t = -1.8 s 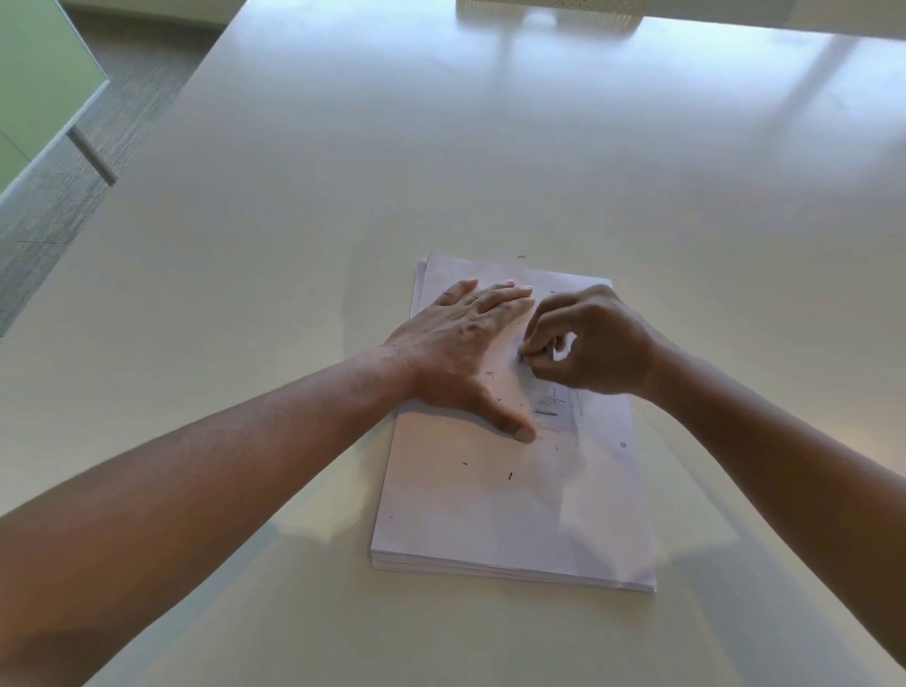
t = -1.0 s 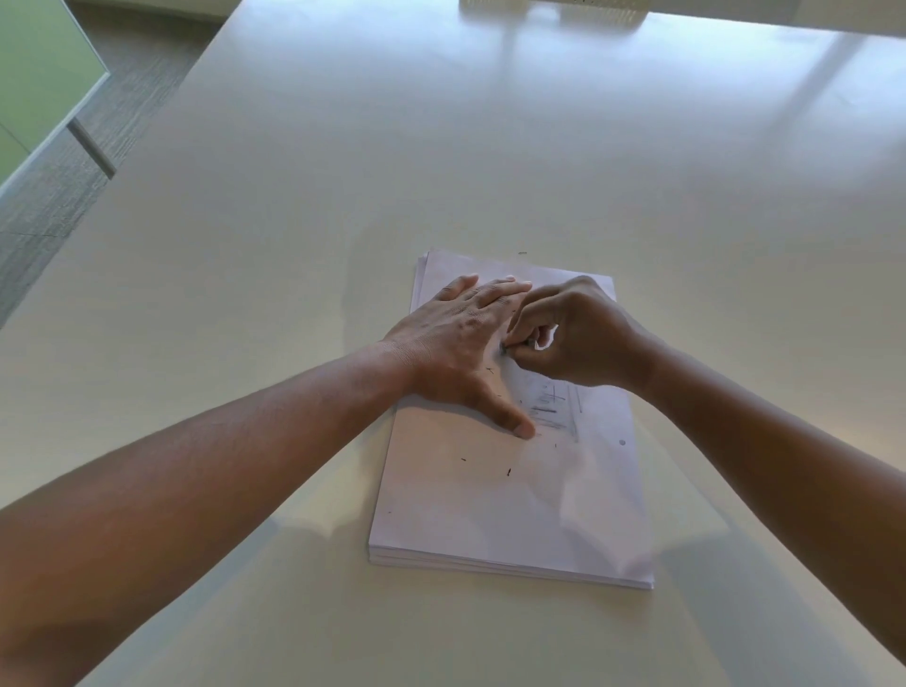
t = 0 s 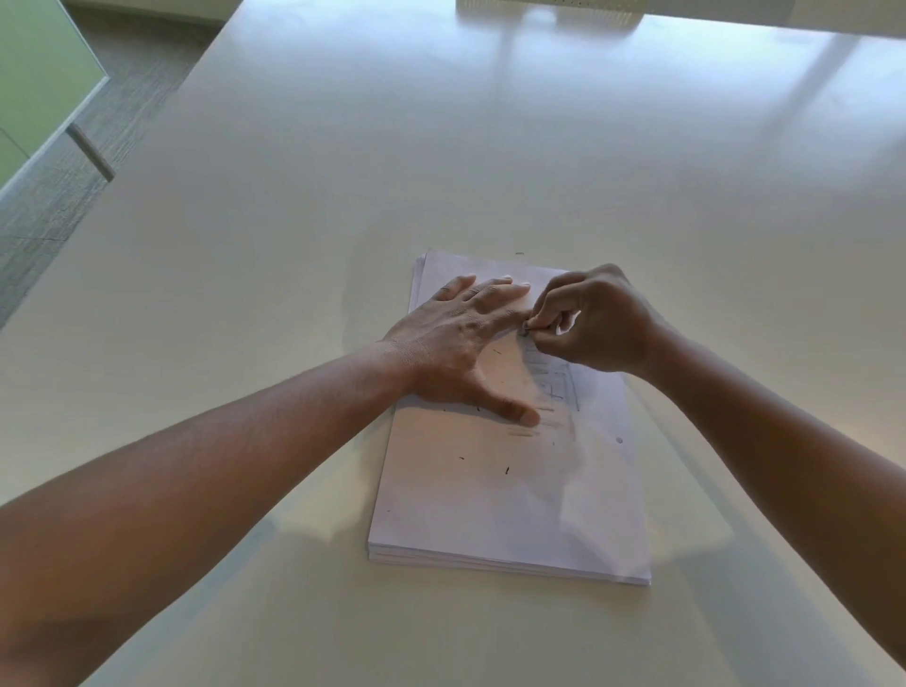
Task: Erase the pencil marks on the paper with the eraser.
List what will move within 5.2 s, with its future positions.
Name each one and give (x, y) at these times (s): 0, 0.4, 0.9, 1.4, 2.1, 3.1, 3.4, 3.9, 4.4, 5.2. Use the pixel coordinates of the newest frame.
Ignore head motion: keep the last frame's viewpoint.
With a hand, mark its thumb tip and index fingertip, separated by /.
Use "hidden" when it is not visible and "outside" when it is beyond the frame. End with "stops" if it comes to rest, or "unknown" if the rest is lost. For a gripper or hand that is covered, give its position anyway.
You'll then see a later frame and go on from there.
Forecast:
small eraser: (525, 330) (527, 353) (530, 357) (533, 365) (540, 327) (543, 339) (547, 359) (544, 347) (513, 362) (501, 358)
right hand: (535, 331)/(535, 332) (533, 358)/(537, 355) (539, 359)/(543, 359) (543, 366)/(548, 367) (548, 328)/(550, 330) (551, 342)/(555, 343) (558, 362)/(561, 366) (552, 349)/(555, 350) (524, 365)/(528, 364) (510, 364)/(513, 364)

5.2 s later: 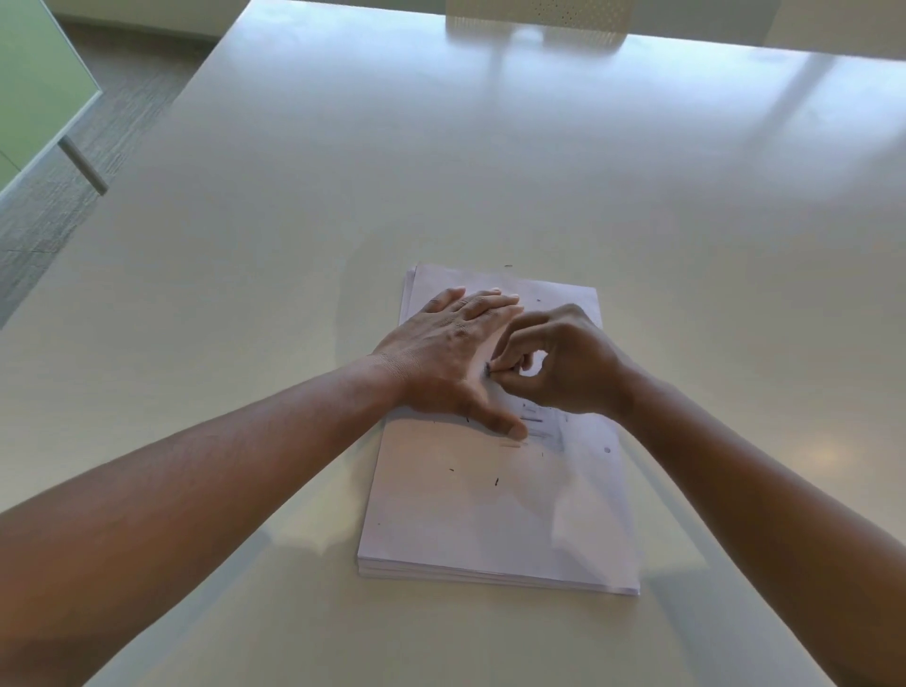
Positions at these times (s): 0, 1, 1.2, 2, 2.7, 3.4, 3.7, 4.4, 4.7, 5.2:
small eraser: (490, 370) (511, 364) (513, 364) (513, 363) (515, 362) (546, 331) (553, 316) (553, 327) (553, 344) (553, 347)
left hand: (525, 429)/(520, 299) (525, 419)/(517, 299) (524, 419)/(518, 300) (524, 411)/(517, 301) (523, 414)/(520, 306) (516, 295)/(539, 285) (527, 289)/(557, 281) (526, 296)/(564, 282) stops
right hand: (500, 375)/(502, 376) (524, 357)/(513, 368) (522, 358)/(510, 366) (523, 357)/(514, 366) (531, 356)/(518, 366) (545, 328)/(550, 328) (552, 316)/(556, 310) (563, 329)/(557, 329) (559, 346)/(557, 346) (561, 349)/(558, 347)

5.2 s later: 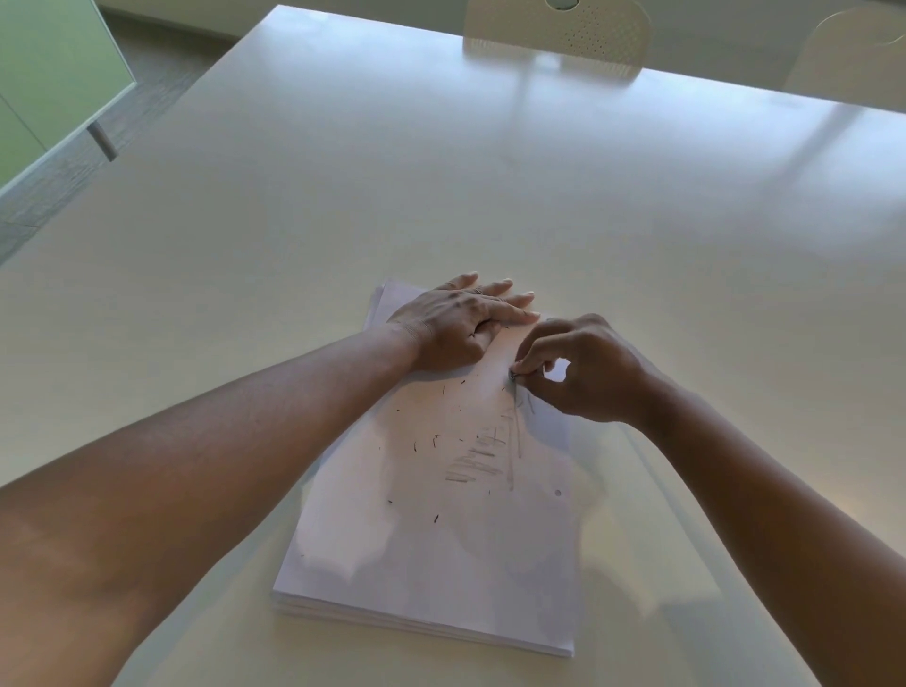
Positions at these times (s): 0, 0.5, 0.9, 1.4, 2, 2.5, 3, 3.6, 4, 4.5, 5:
small eraser: (512, 374) (503, 384) (506, 393) (480, 375) (515, 348) (516, 360) (517, 374) (510, 370) (518, 357) (511, 341) (491, 367)
left hand: (493, 317)/(537, 307) (491, 320)/(538, 309) (493, 320)/(536, 311) (492, 320)/(535, 311) (498, 320)/(533, 309) (502, 320)/(536, 313) (515, 337)/(536, 313) (516, 334)/(534, 310) (516, 333)/(534, 310) (508, 319)/(534, 318) (494, 318)/(533, 310)
right hand: (521, 377)/(518, 375) (516, 388)/(511, 388) (516, 393)/(513, 392) (489, 376)/(490, 374) (520, 351)/(518, 347) (528, 359)/(518, 356) (523, 373)/(517, 365) (517, 373)/(512, 374) (527, 361)/(521, 361) (524, 344)/(512, 341) (497, 369)/(494, 366)

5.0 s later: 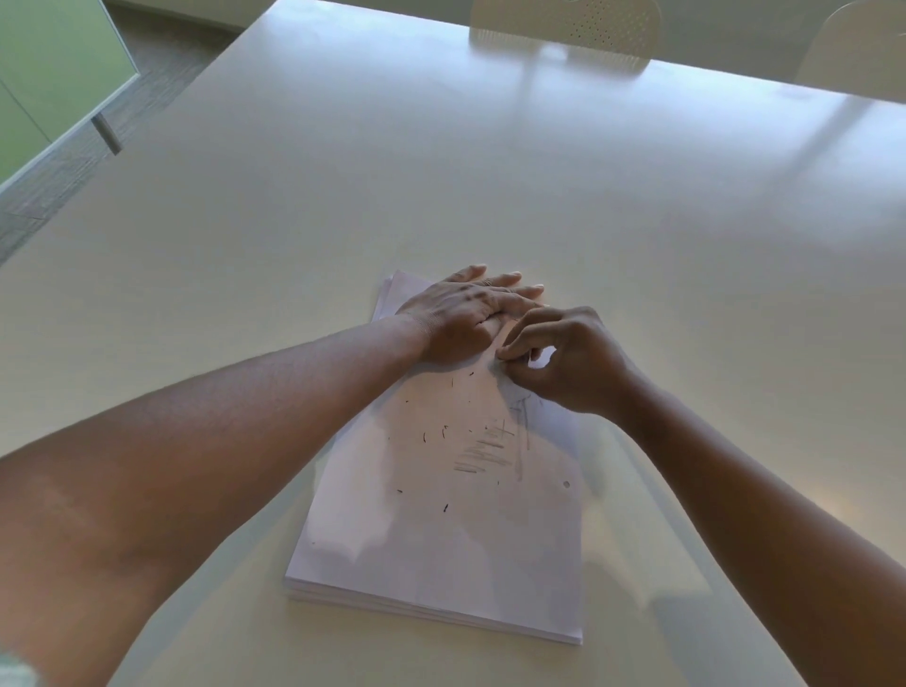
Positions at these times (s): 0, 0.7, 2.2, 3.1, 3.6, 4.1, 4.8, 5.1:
small eraser: (500, 360) (498, 346) (521, 426) (535, 365) (539, 372) (538, 368) (523, 330) (538, 385)
left hand: (502, 310)/(541, 303) (507, 305)/(539, 289) (519, 316)/(551, 305) (522, 316)/(551, 307) (521, 315)/(551, 307) (522, 313)/(552, 307) (513, 305)/(542, 309) (512, 306)/(551, 304)
right hand: (506, 362)/(503, 358) (507, 347)/(503, 346) (535, 425)/(529, 429) (544, 366)/(541, 369) (546, 373)/(546, 375) (545, 368)/(547, 371) (531, 335)/(527, 337) (544, 383)/(542, 384)

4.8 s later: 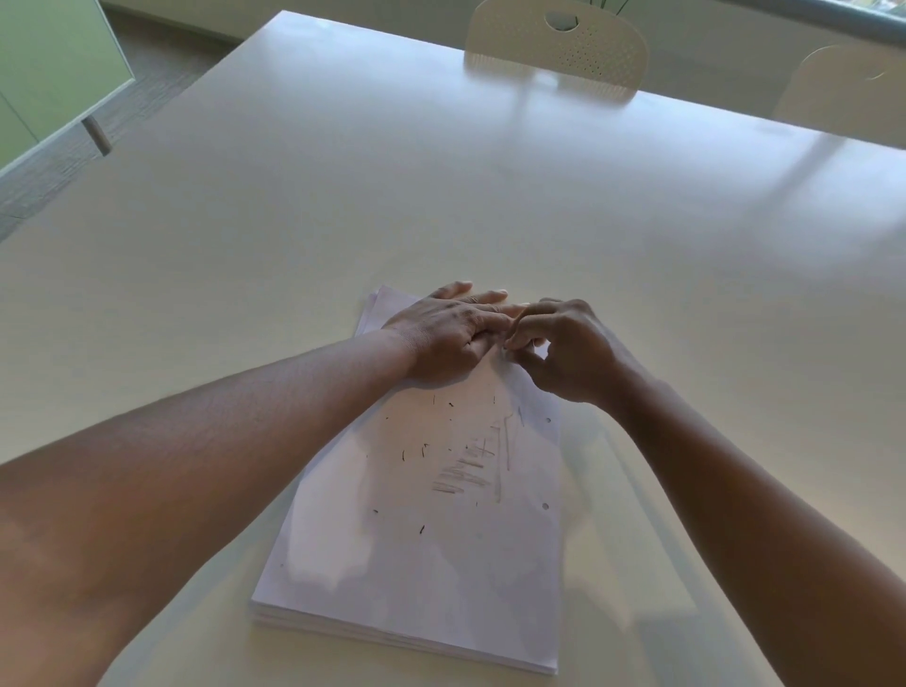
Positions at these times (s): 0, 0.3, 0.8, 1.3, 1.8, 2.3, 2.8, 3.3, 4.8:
small eraser: (507, 348) (520, 404) (519, 395) (520, 406) (521, 406) (521, 409) (523, 412) (523, 409) (509, 417)
left hand: (498, 324)/(526, 328) (497, 325)/(535, 323) (494, 326)/(535, 325) (501, 325)/(529, 324) (512, 330)/(520, 320) (511, 454)/(513, 340) (507, 476)/(508, 350) stops
right hand: (514, 354)/(510, 356) (526, 402)/(524, 404) (525, 398)/(525, 398) (528, 401)/(521, 408) (532, 388)/(523, 399) (534, 385)/(523, 400) (529, 400)/(522, 412) (533, 405)/(524, 413) (518, 420)/(514, 422)

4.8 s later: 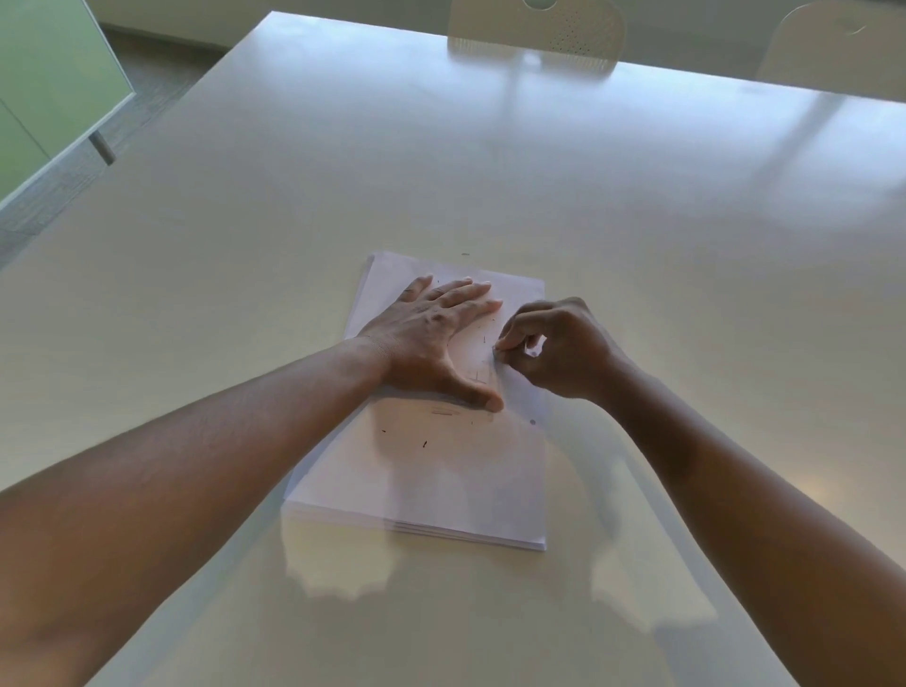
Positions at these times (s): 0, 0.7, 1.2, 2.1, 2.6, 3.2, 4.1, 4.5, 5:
small eraser: (498, 351) (496, 388) (488, 375) (477, 377) (488, 355) (471, 380) (461, 356) (461, 344) (491, 379)
right hand: (506, 354)/(503, 354) (506, 387)/(507, 389) (497, 377)/(499, 376) (484, 374)/(488, 372) (494, 354)/(495, 357) (479, 381)/(480, 379) (469, 357)/(470, 359) (465, 348)/(468, 347) (497, 381)/(500, 375)

